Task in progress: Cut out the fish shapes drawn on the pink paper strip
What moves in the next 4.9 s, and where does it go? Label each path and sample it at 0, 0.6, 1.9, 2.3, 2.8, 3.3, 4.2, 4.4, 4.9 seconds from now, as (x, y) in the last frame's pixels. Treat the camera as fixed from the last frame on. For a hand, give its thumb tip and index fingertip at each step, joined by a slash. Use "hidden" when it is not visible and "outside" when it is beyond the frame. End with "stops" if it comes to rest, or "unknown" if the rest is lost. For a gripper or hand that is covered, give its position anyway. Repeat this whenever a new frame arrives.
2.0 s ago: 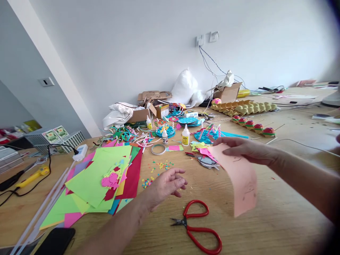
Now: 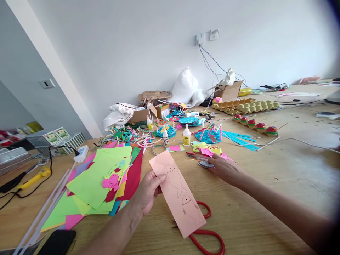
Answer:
pink paper strip with fish drawings: (177, 193) (178, 193) (172, 156) (155, 145) (157, 150) (158, 153) (159, 167) (158, 171) (150, 166)
red-handled scissors: (204, 227) (204, 227) (204, 227) (188, 224) (190, 223) (205, 150) (177, 151) (178, 156) (177, 164)
gray fish cutout: (206, 164) (207, 165) hidden (209, 170) stops
left hand: (170, 174)/(170, 170) (171, 173)/(171, 169) (167, 151)/(166, 150) (157, 147)/(157, 143) (158, 147)/(157, 141) (160, 150)/(158, 146) (162, 149)/(163, 142) (156, 145)/(155, 140) (150, 142)/(149, 139)
right hand: (209, 166)/(205, 164) (206, 167)/(204, 162) (179, 155)/(179, 161) (200, 227)/(193, 223) (198, 221)/(195, 224) (192, 147)/(195, 150) (168, 150)/(175, 151) (168, 149)/(175, 160) (165, 157)/(173, 172)

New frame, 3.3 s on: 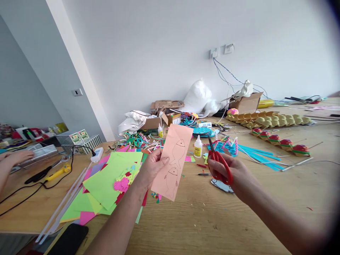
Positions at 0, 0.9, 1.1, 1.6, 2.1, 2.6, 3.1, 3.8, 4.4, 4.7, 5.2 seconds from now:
pink paper strip with fish drawings: (172, 162) (175, 176) (175, 180) (168, 174) (168, 175) (174, 165) (153, 154) (158, 158) stops
red-handled scissors: (218, 164) (191, 162) (191, 167) (191, 175) (191, 166) (194, 162) (193, 180) (190, 186) stops
left hand: (172, 159)/(170, 155) (174, 158)/(175, 152) (169, 154)/(168, 149) (164, 151)/(162, 147) (168, 154)/(167, 149) (175, 160)/(177, 151) (154, 154)/(157, 152) (159, 155)/(164, 151) stops
right hand: (205, 160)/(207, 163) (180, 160)/(187, 162) (181, 159)/(187, 171) (177, 166)/(184, 183) (179, 167)/(182, 166) (181, 161)/(186, 158) (183, 178)/(196, 185) (178, 181)/(193, 191) stops

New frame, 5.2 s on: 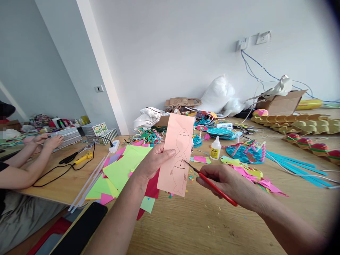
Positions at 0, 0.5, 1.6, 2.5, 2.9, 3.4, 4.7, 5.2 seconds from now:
pink paper strip with fish drawings: (176, 154) (176, 155) (182, 158) (188, 164) (187, 167) (181, 159) (171, 143) (191, 186)
red-handled scissors: (211, 183) (211, 184) (210, 187) (211, 193) (210, 193) (213, 185) (226, 165) (209, 174)
left hand: (178, 152)/(183, 149) (177, 152)/(181, 151) (181, 157)/(185, 158) (188, 167)/(192, 169) (188, 169)/(193, 170) (182, 160)/(184, 164) (173, 143)/(169, 132) (187, 182)/(186, 184)
right hand: (195, 179)/(209, 189) (195, 178)/(211, 189) (196, 182)/(214, 191) (197, 188)/(212, 197) (198, 189)/(210, 198) (198, 180)/(213, 188) (205, 159)/(214, 170) (201, 171)/(199, 168)

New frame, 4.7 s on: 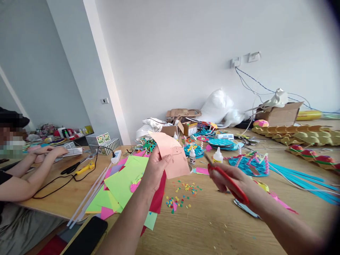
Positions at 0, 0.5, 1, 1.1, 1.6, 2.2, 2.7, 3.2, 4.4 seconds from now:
pink paper strip with fish drawings: (172, 156) (193, 201) (192, 169) (197, 167) (196, 164) (184, 161) (179, 153) (181, 155) (184, 156)
red-handled scissors: (226, 178) (210, 188) (224, 171) (226, 171) (230, 174) (233, 180) (202, 198) (203, 198) (206, 196)
left hand: (174, 156)/(171, 145) (189, 196)/(188, 198) (169, 152)/(167, 148) (168, 150)/(166, 152) (180, 158)/(188, 166) (179, 156)/(177, 155) (175, 153)/(176, 153) (181, 158)/(184, 159) (183, 159)/(185, 171)
right hand: (205, 173)/(215, 184) (203, 185)/(200, 181) (207, 171)/(213, 170) (209, 168)/(215, 167) (211, 168)/(215, 167) (213, 171)/(215, 170) (186, 186)/(197, 202) (187, 184)/(195, 202) (186, 184)/(198, 199)

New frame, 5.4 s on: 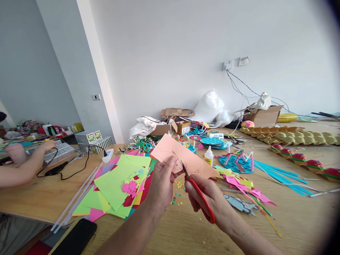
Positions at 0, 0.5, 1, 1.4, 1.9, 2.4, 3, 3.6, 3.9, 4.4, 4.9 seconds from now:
pink paper strip with fish drawings: (181, 157) (183, 157) (182, 157) (180, 156) (179, 158) (179, 160) (180, 164) (183, 168) (184, 169) (184, 171) (187, 173)
left hand: (177, 157)/(179, 165) (180, 159)/(184, 167) (183, 160)/(186, 165) (183, 161)/(183, 171) (183, 164)/(189, 166) (182, 166)/(186, 174) (182, 169)/(191, 170) (187, 173)/(191, 179) (188, 175)/(190, 182) (188, 176)/(191, 183) (191, 178)/(196, 184)

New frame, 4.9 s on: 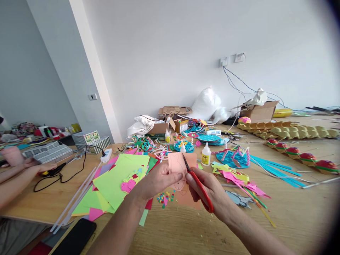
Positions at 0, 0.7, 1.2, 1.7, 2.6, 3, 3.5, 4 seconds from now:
pink paper strip with fish drawings: (183, 170) (185, 174) (185, 173) (215, 159) (177, 167) (181, 162) (141, 154) (148, 158)
red-handled scissors: (199, 185) (206, 180) (198, 171) (245, 150) (202, 167) (210, 161) (196, 180) (190, 192)
small pink paper fish piece: hidden hidden (163, 157) (176, 183) (204, 237) stops
left hand: (187, 175)/(193, 180) (184, 172)/(189, 170) (172, 159)/(174, 158) unknown
right hand: (181, 174)/(189, 188) (190, 168)/(197, 184) (187, 175)/(192, 169) (219, 149)/(228, 147) (190, 174)/(194, 167) (194, 168)/(200, 161) (184, 171)/(189, 181) (175, 181)/(182, 191)

